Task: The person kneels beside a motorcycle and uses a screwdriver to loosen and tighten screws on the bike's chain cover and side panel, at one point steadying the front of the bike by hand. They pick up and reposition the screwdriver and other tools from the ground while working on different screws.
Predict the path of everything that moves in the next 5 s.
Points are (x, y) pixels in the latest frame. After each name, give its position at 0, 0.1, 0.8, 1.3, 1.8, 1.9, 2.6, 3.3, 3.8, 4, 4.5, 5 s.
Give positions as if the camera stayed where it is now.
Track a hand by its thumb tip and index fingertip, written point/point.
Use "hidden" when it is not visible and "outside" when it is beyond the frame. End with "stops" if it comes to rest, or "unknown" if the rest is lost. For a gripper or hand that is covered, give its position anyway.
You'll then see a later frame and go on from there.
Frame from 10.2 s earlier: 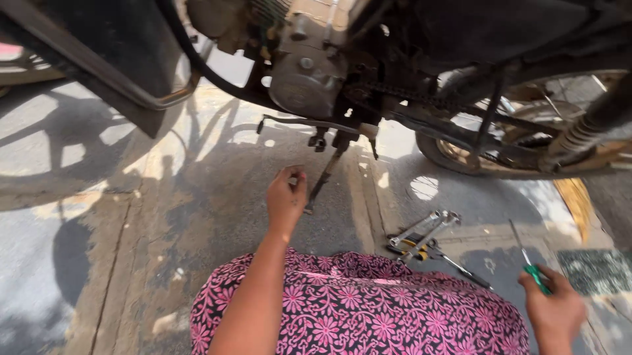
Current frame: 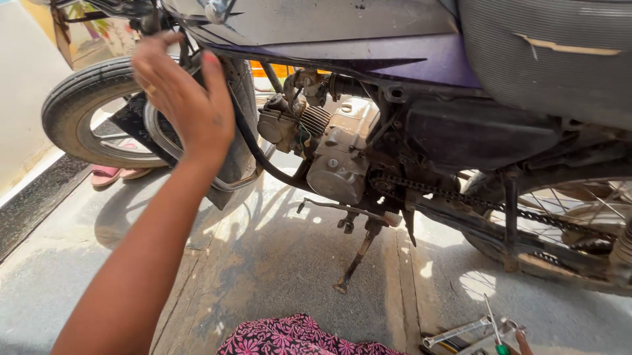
green-handled screwdriver: hidden hidden (479, 326) (531, 272) (557, 255) (558, 238) (594, 204) (431, 221) (399, 209) (398, 205) (382, 208) (379, 200)
left hand: (203, 62)/(166, 42) (262, 111)/(238, 90) (361, 284)/(357, 272) (372, 280)/(371, 271) (373, 277)/(373, 271) (374, 277)/(374, 271) (376, 274)/(376, 267) (375, 271)/(374, 265) (370, 266)/(371, 258) (369, 262)/(370, 253) (362, 254)/(363, 247) (348, 241)/(349, 236)

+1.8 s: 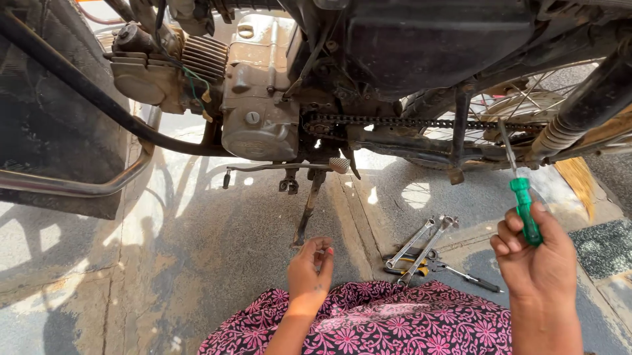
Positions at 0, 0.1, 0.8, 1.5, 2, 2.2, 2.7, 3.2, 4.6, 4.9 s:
green-handled screwdriver: (517, 181) (522, 165) (577, 122) (391, 176) (349, 168) (347, 163) (327, 171) (323, 162) (295, 189) (299, 186)
left hand: (331, 249)/(328, 241) (332, 249)/(330, 241) (334, 246)/(331, 237) (332, 244)/(330, 236) (325, 241)/(325, 230) (324, 236)/(323, 226) (314, 230)/(313, 221) (293, 218)/(293, 211) (247, 210)/(247, 203) (247, 208)/(247, 202)
right hand: (538, 206)/(527, 201) (541, 198)/(531, 175) (623, 166)/(608, 133) (411, 205)/(409, 175) (360, 194)/(361, 168) (355, 194)/(359, 166) (331, 183)/(312, 180) (330, 169)/(310, 171) (298, 198)/(292, 206) (303, 193)/(297, 200)

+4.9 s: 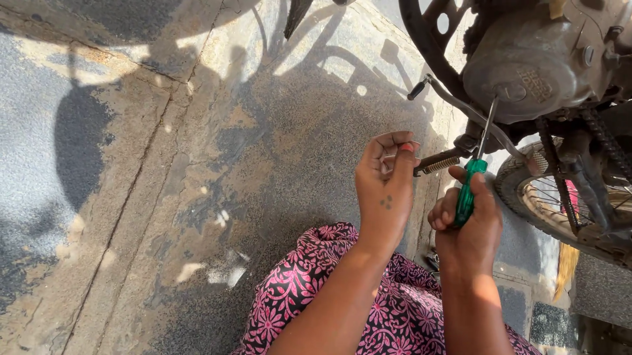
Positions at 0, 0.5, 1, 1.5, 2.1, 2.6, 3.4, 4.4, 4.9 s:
green-handled screwdriver: (478, 164) (480, 161) (479, 153) (477, 148) (500, 161) (562, 190) (460, 243) (472, 250) (481, 249)
left hand: (410, 146)/(410, 138) (411, 144)/(413, 135) (414, 143)/(416, 135) (411, 143)/(413, 135) (408, 145)/(410, 137) (406, 147)/(407, 139) (405, 163)/(404, 156) (389, 177)/(389, 143) (388, 177)/(388, 141)
right hand: (482, 176)/(451, 172) (482, 175)/(455, 171) (478, 163)/(469, 153) (486, 153)/(469, 140) (491, 172)/(513, 164) (539, 190)/(551, 183) (456, 258)/(462, 246) (471, 263)/(472, 249) (484, 261)/(479, 247)

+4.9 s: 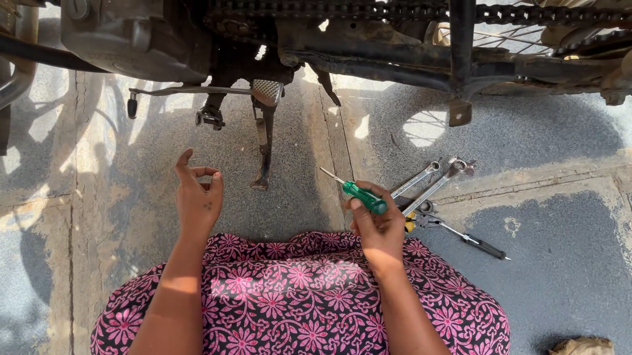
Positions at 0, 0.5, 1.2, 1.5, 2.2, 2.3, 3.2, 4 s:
green-handled screwdriver: (351, 188) (377, 175) (462, 168) (464, 161) (470, 159) (472, 157) (469, 160) (474, 154)
left hand: (217, 176)/(187, 152) (212, 177)/(181, 153) (416, 120)/(396, 99) (426, 80)/(420, 99) (422, 87)/(415, 108) (424, 89)/(416, 112) (264, 195)/(260, 188) (290, 203)/(284, 188)
right hand: (353, 201)/(357, 186) (375, 192)/(385, 180) (462, 176)/(468, 176) (468, 166)/(472, 167) (473, 164)/(475, 164) (475, 164)/(476, 164) (462, 164)/(470, 163) (458, 164)/(467, 160)

